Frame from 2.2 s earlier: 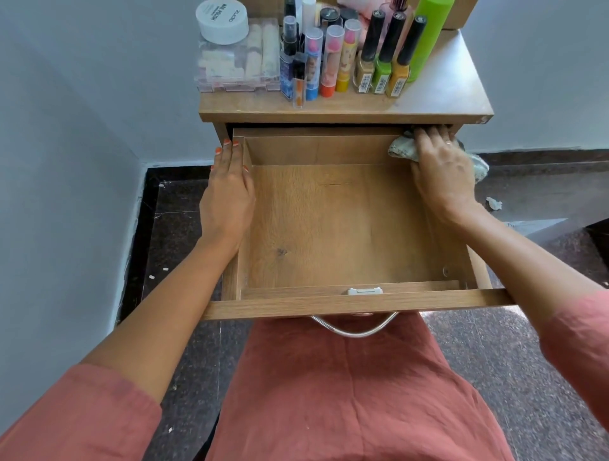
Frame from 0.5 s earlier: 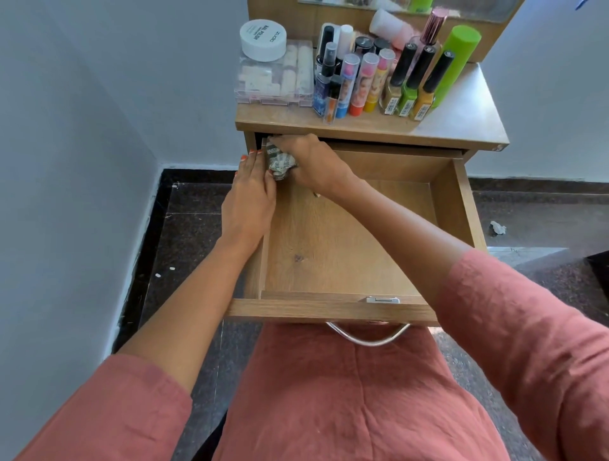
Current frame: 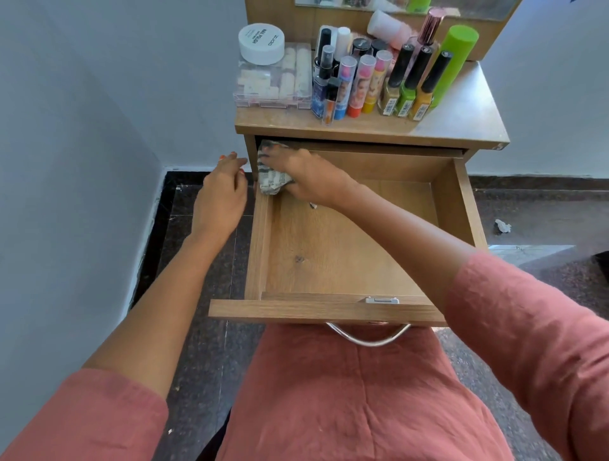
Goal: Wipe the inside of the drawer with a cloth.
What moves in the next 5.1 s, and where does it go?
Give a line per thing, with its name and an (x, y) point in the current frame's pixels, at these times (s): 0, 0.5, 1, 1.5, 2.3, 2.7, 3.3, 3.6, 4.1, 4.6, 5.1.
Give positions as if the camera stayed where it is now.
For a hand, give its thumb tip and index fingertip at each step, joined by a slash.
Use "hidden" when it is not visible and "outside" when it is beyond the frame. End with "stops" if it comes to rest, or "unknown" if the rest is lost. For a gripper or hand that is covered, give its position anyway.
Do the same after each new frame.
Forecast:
green checked cloth: (273, 171) (273, 267) (267, 273) (292, 285) (321, 287) (364, 286) (376, 282) (322, 283) (328, 273) (372, 224) (362, 212)
left hand: (237, 169)/(242, 154) (263, 170)/(271, 149) (267, 169)/(273, 149) (283, 184)/(269, 149) (278, 187)/(267, 149) (278, 187)/(267, 150) (277, 188)/(267, 151) (277, 187)/(268, 151) (277, 189)/(267, 152) (348, 181)/(354, 217) (356, 185)/(368, 185)
right hand: (288, 180)/(260, 153) (295, 265)/(253, 251) (281, 276)/(248, 262) (307, 283)/(263, 283) (334, 285)/(298, 295) (386, 280)/(337, 295) (390, 281)/(359, 283) (339, 282)/(319, 286) (337, 277)/(323, 270) (368, 213)/(361, 208) (389, 211)/(380, 181)

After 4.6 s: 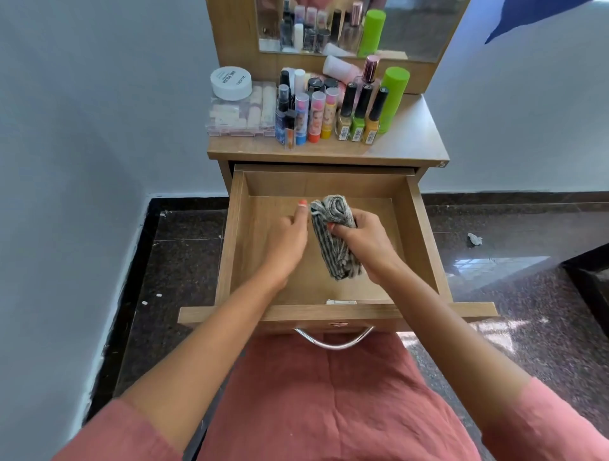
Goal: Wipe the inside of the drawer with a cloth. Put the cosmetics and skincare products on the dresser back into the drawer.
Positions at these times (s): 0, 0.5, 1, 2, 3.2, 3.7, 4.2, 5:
green checked cloth: (334, 236) (323, 224) (397, 194) (424, 107) (425, 122) stops
clear plastic box: (243, 111) (243, 111) (243, 111) (243, 111) (243, 111) (227, 111) (233, 113) (206, 170)
round white jar: (231, 82) (231, 82) (231, 82) (231, 82) (231, 82) (232, 81) (232, 85) (194, 135)
left hand: (308, 197)/(316, 229) (315, 200)/(325, 200) (398, 184)/(363, 151) (419, 129)/(416, 107) (230, 150)/(242, 138) (214, 83)/(216, 96) (224, 82)/(217, 94) (186, 138)/(187, 148)
right hand: (329, 225)/(323, 221) (345, 222)/(337, 197) (404, 185)/(408, 160) (424, 120)/(438, 107) (260, 168)/(258, 159) (235, 107)/(240, 98) (234, 112)/(244, 99) (224, 153)/(234, 128)

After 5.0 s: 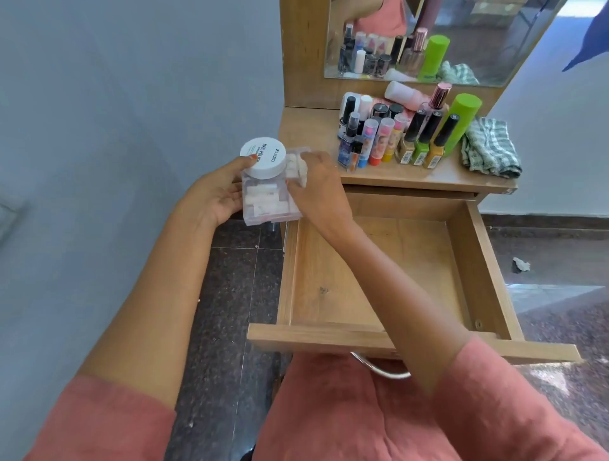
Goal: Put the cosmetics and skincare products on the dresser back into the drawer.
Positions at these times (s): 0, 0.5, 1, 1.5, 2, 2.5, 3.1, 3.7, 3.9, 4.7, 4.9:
clear plastic box: (273, 190) (320, 246) (345, 253) (341, 252) (340, 251) (336, 248) (330, 245) (335, 254) stops
round white jar: (264, 157) (308, 210) (337, 222) (330, 222) (329, 223) (327, 224) (321, 219) stops
left hand: (258, 160)/(257, 169) (303, 215)/(298, 217) (332, 224)/(322, 224) (325, 223)/(315, 223) (326, 228)/(315, 223) (320, 270)/(323, 259) (308, 264)/(313, 245) (314, 236)/(319, 220) (301, 251)/(304, 234) (318, 229)/(321, 209) (319, 229)/(323, 214)
right hand: (293, 175)/(301, 150) (340, 233)/(348, 229) (362, 245)/(368, 245) (351, 245)/(359, 243) (351, 245)/(366, 247) (350, 280)/(352, 248) (345, 276)/(348, 247) (339, 233)/(339, 215) (334, 231)/(331, 219) (344, 229)/(331, 220) (348, 231)/(341, 217)

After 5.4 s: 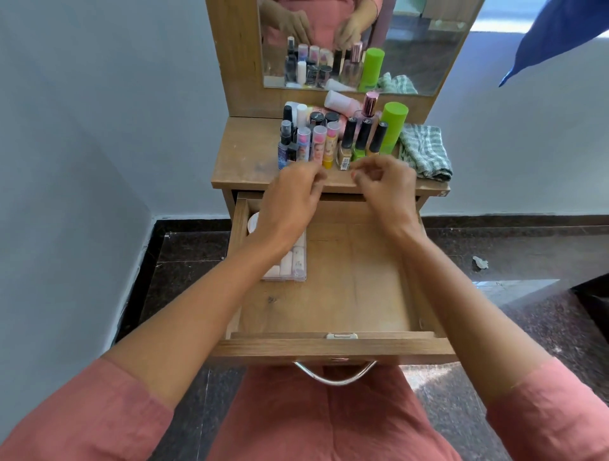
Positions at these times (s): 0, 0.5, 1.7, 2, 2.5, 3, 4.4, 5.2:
green nail polish bottle: (361, 145) hidden (318, 223) (313, 225) (315, 223) hidden (314, 223) (314, 223)
yellow nail polish bottle: (377, 144) (374, 151) (337, 226) (329, 224) (325, 221) (332, 219) stops
pink perfume bottle: (366, 117) (366, 117) (366, 117) (366, 117) (366, 117) (366, 117) (380, 129) (377, 224)
lime green bottle: (391, 125) (391, 125) (391, 125) (391, 125) (391, 125) (391, 125) (405, 139) (398, 225)
left hand: (324, 177)/(326, 170) (364, 122)/(368, 115) (321, 208)/(323, 196) (315, 210)/(317, 200) (314, 209)/(319, 200) (343, 171)/(347, 165) (388, 131)/(372, 113) (381, 218)/(374, 218)
right hand: (356, 171)/(351, 164) (381, 134)/(387, 113) (341, 218)/(342, 207) (332, 214)/(333, 203) (330, 214)/(331, 200) (365, 184)/(362, 179) (395, 139)/(415, 114) (393, 229)/(403, 204)

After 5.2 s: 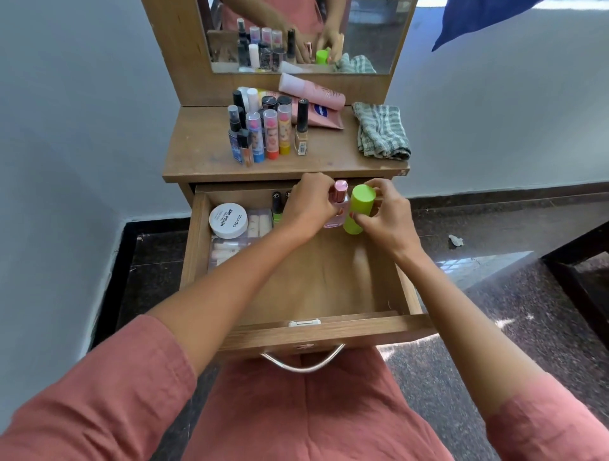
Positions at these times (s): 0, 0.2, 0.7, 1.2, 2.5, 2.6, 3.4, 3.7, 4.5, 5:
lime green bottle: (359, 208) (356, 212) (356, 209) (360, 205) (359, 199) (359, 199) (351, 193) stops
pink lip balm with red base: (271, 134) (271, 134) (271, 134) (271, 134) (271, 134) (271, 134) (270, 135) (274, 138) (343, 209) (358, 217)
pink lip balm with yellow base: (285, 129) (285, 129) (285, 129) (285, 129) (285, 129) (285, 129) (281, 132) (287, 133) (355, 207) (367, 219)
left hand: (342, 202)/(335, 203) (337, 210)/(335, 209) (335, 209)/(335, 205) (319, 220)/(323, 219) (332, 214)/(329, 209) (331, 209)/(330, 204) (263, 95)/(264, 96) (277, 108)/(275, 100) (349, 193)/(349, 186) (361, 210)/(361, 205)
right hand: (355, 213)/(364, 187) (356, 218)/(360, 193) (357, 217)/(360, 193) (363, 215)/(368, 190) (365, 211)/(371, 181) (364, 209)/(370, 181) (289, 114)/(273, 101) (295, 120)/(285, 106) (360, 192)/(356, 183) (370, 212)/(366, 208)

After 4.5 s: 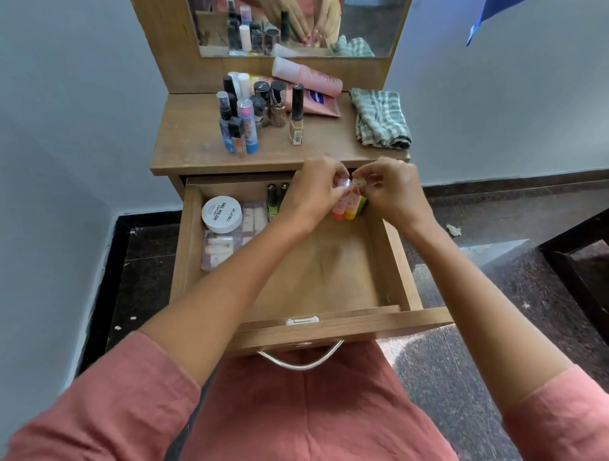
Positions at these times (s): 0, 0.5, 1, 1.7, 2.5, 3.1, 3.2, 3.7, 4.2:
pink lip balm with red base: (342, 201) (356, 210) (358, 207) (345, 209) stops
pink lip balm with yellow base: (354, 199) (366, 211) (367, 208) stops
lip balm with blue base: (248, 126) (248, 126) (248, 126) (248, 126) (250, 125) (262, 130) (265, 131) (309, 159) (340, 207)
left hand: (347, 184)/(347, 176) (359, 202)/(360, 196) (359, 208)/(353, 195) (325, 141)/(327, 132) (228, 96)/(232, 80) (227, 99)/(228, 84) (228, 99)/(227, 84) (225, 98)/(224, 77) (224, 98)/(223, 77)
right hand: (359, 183)/(355, 174) (369, 204)/(364, 199) (373, 204)/(370, 196) (337, 150)/(336, 137) (250, 112)/(241, 88) (266, 117)/(260, 104) (268, 118)/(264, 105) (312, 145)/(307, 127) (349, 204)/(341, 200)

